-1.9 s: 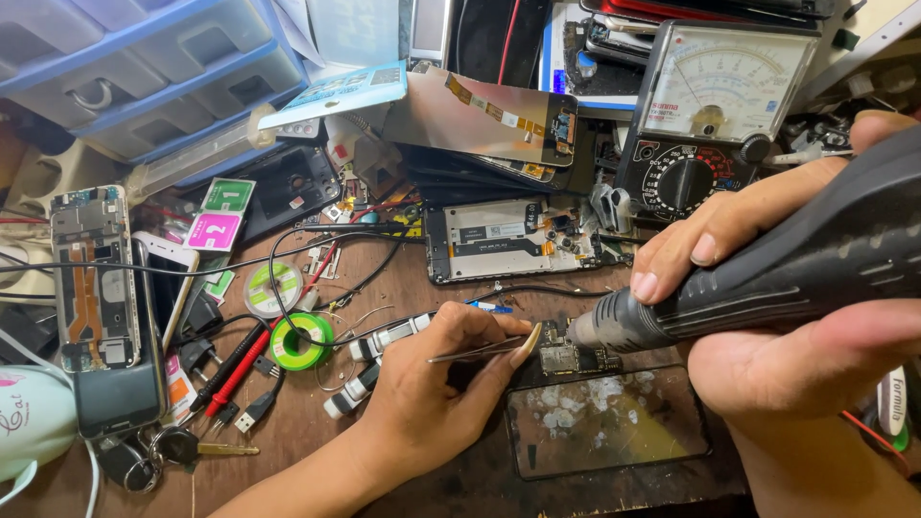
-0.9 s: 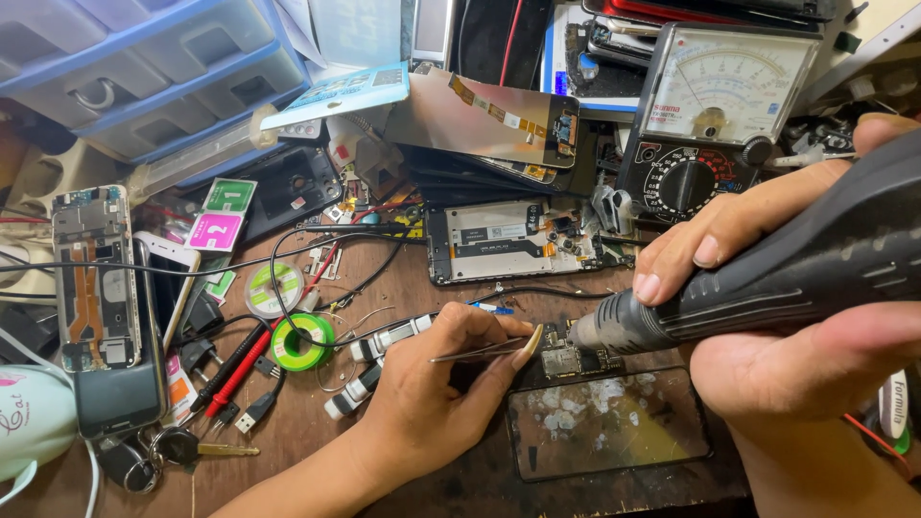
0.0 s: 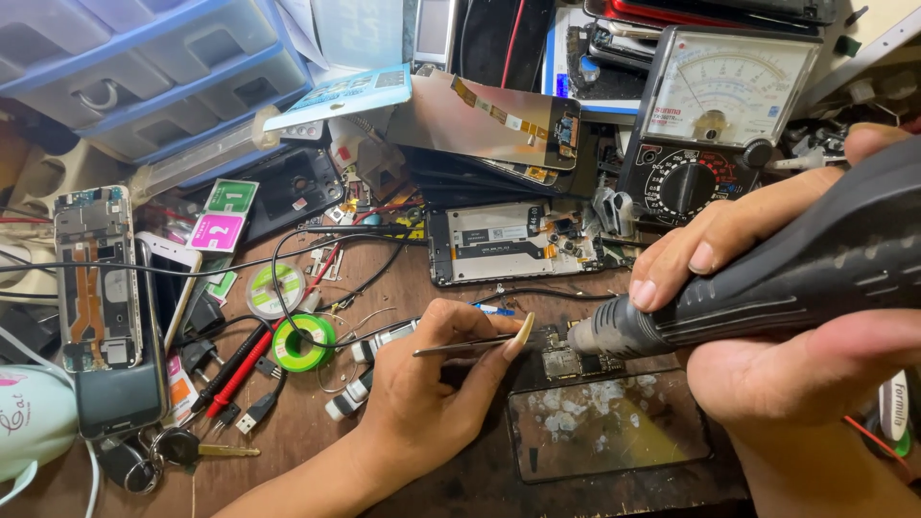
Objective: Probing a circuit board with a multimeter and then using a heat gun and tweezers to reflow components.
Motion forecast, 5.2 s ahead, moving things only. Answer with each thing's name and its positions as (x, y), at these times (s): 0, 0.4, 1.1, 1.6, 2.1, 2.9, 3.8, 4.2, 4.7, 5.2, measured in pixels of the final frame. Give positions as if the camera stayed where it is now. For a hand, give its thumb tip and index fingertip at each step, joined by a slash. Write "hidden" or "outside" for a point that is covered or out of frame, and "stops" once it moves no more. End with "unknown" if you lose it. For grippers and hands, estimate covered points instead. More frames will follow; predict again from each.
black heat gun: (777, 283) (759, 285) (751, 283) (751, 282) (751, 282) (756, 283) stops
metal tweezers: (472, 344) (479, 344) (486, 347) (486, 346) (484, 349) (482, 350) (495, 350) (494, 350) (493, 375) (498, 375)
left hand: (512, 347)/(490, 333) (513, 349)/(496, 335) (514, 349)/(498, 344) (514, 349)/(501, 341) (514, 352)/(501, 341) (516, 351)/(499, 340) (522, 351)/(511, 344) (523, 353)/(512, 344) (526, 374)/(525, 338) (527, 372)/(525, 343)
right hand: (912, 346)/(840, 144) (896, 352)/(831, 137) (872, 347)/(834, 137) (876, 348)/(836, 137) (877, 349)/(830, 134) (882, 353)/(839, 138) (886, 348)/(831, 137) (892, 347)/(835, 138) (899, 350)/(839, 137) (887, 353)/(842, 137)

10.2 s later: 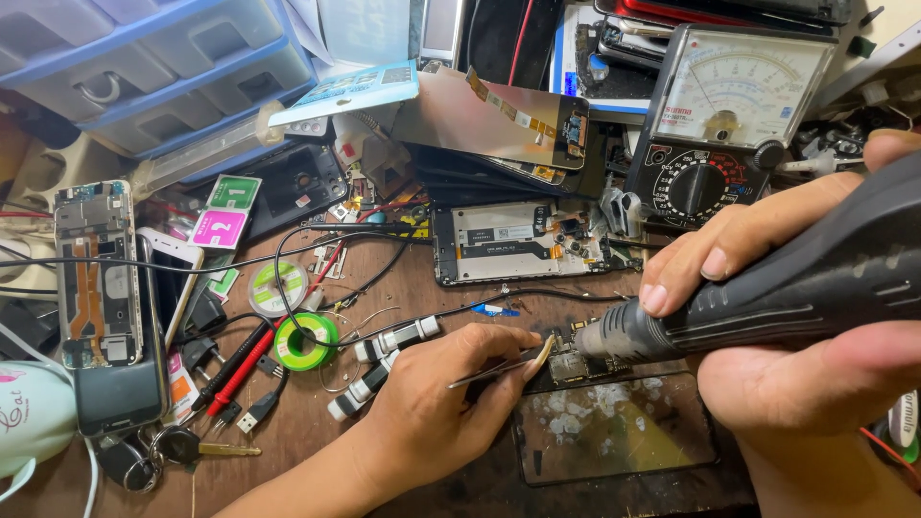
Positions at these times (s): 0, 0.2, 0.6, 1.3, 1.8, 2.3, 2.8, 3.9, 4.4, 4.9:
black heat gun: (781, 291) (781, 291) (780, 291) (779, 291) (781, 290) (785, 293) (784, 289) (795, 283) stops
metal tweezers: (499, 368) (499, 368) (499, 369) (499, 368) (497, 368) (480, 359) (486, 356) (492, 365) (488, 350) (492, 355)
left hand: (530, 368)/(526, 342) (530, 368)/(526, 342) (530, 368)/(525, 342) (530, 365)/(526, 342) (529, 365)/(527, 336) (509, 355)/(504, 341) (512, 355)/(507, 342) (526, 363)/(528, 335) (503, 351)/(490, 338) (503, 354)/(510, 337)
right hand: (915, 360)/(856, 150) outside/(855, 148) outside/(859, 150) (920, 365)/(858, 146) outside/(856, 149) outside/(865, 150) outside/(860, 145) outside/(875, 134) outside/(866, 141) outside/(873, 139)

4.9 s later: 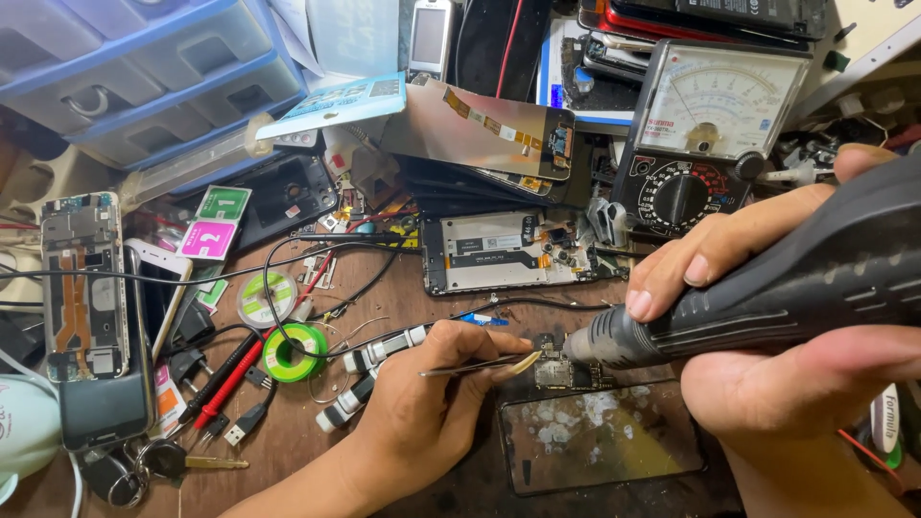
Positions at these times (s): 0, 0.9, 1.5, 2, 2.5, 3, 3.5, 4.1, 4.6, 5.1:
black heat gun: (770, 294) (793, 296) (796, 292) (799, 293) (783, 293) (777, 294) stops
left hand: (489, 364)/(496, 347) (503, 367)/(510, 347) (505, 364)/(498, 354) stops
right hand: (906, 367)/(838, 155) outside/(844, 157) outside/(827, 157) outside/(831, 160) outside/(833, 159) outside/(833, 159) (917, 367)/(828, 162) stops

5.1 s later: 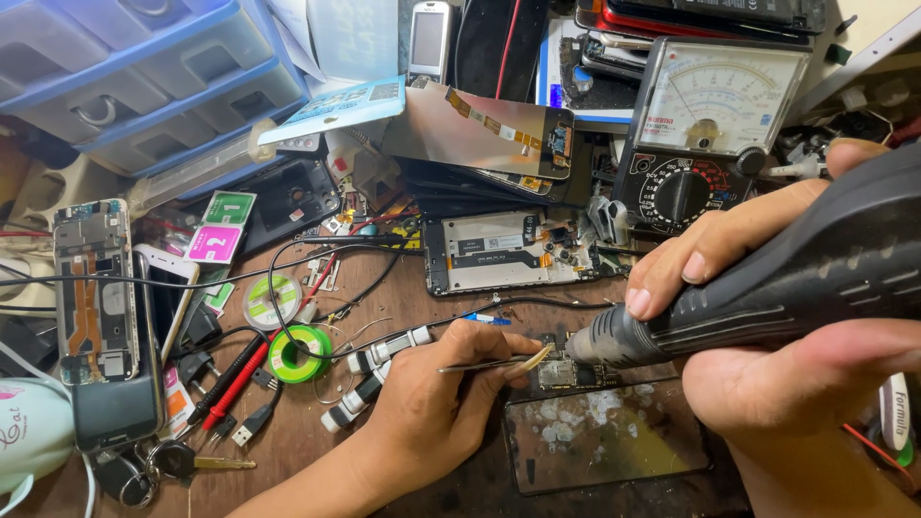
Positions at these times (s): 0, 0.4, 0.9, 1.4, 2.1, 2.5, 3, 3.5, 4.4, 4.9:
black heat gun: (768, 289) (770, 290) (771, 292) (763, 300) (766, 301) (762, 304) (765, 301) (761, 299) stops
metal tweezers: (491, 364) (491, 363) (472, 362) (484, 373) stops
left hand: (512, 365)/(504, 358) (507, 366)/(502, 357) (491, 361)/(485, 355) (502, 375)/(500, 362) (512, 378)/(506, 361) (511, 375)/(501, 367) (514, 377)/(502, 366) stops
right hand: (901, 363)/(826, 150) (905, 358)/(824, 154) (920, 364)/(826, 156) (899, 376)/(820, 167) (904, 382)/(830, 171) (905, 387)/(825, 178) (908, 383)/(822, 171) (893, 372)/(824, 168) (876, 380)/(819, 169) (886, 386)/(834, 165)

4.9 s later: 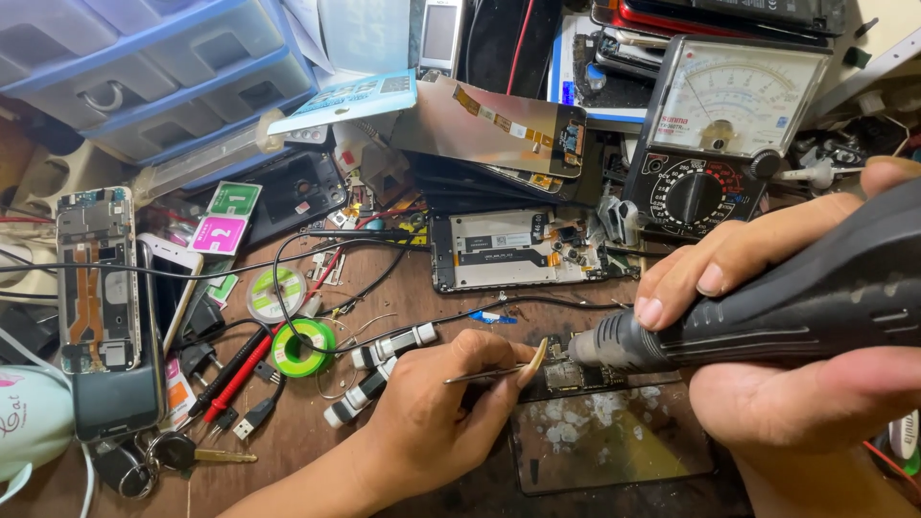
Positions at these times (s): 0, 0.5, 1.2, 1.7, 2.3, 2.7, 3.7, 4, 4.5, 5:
metal tweezers: (495, 373) (495, 370) (494, 371) (493, 371) (477, 360) (487, 356) stops
left hand: (526, 373)/(514, 362) (525, 371)/(513, 363) (523, 371)/(514, 360) (522, 371)/(513, 360) (509, 364)/(495, 346) (502, 362)/(501, 344) (514, 359)/(504, 340) (514, 360)/(504, 341) (512, 362)/(502, 342) (513, 365)/(513, 341)

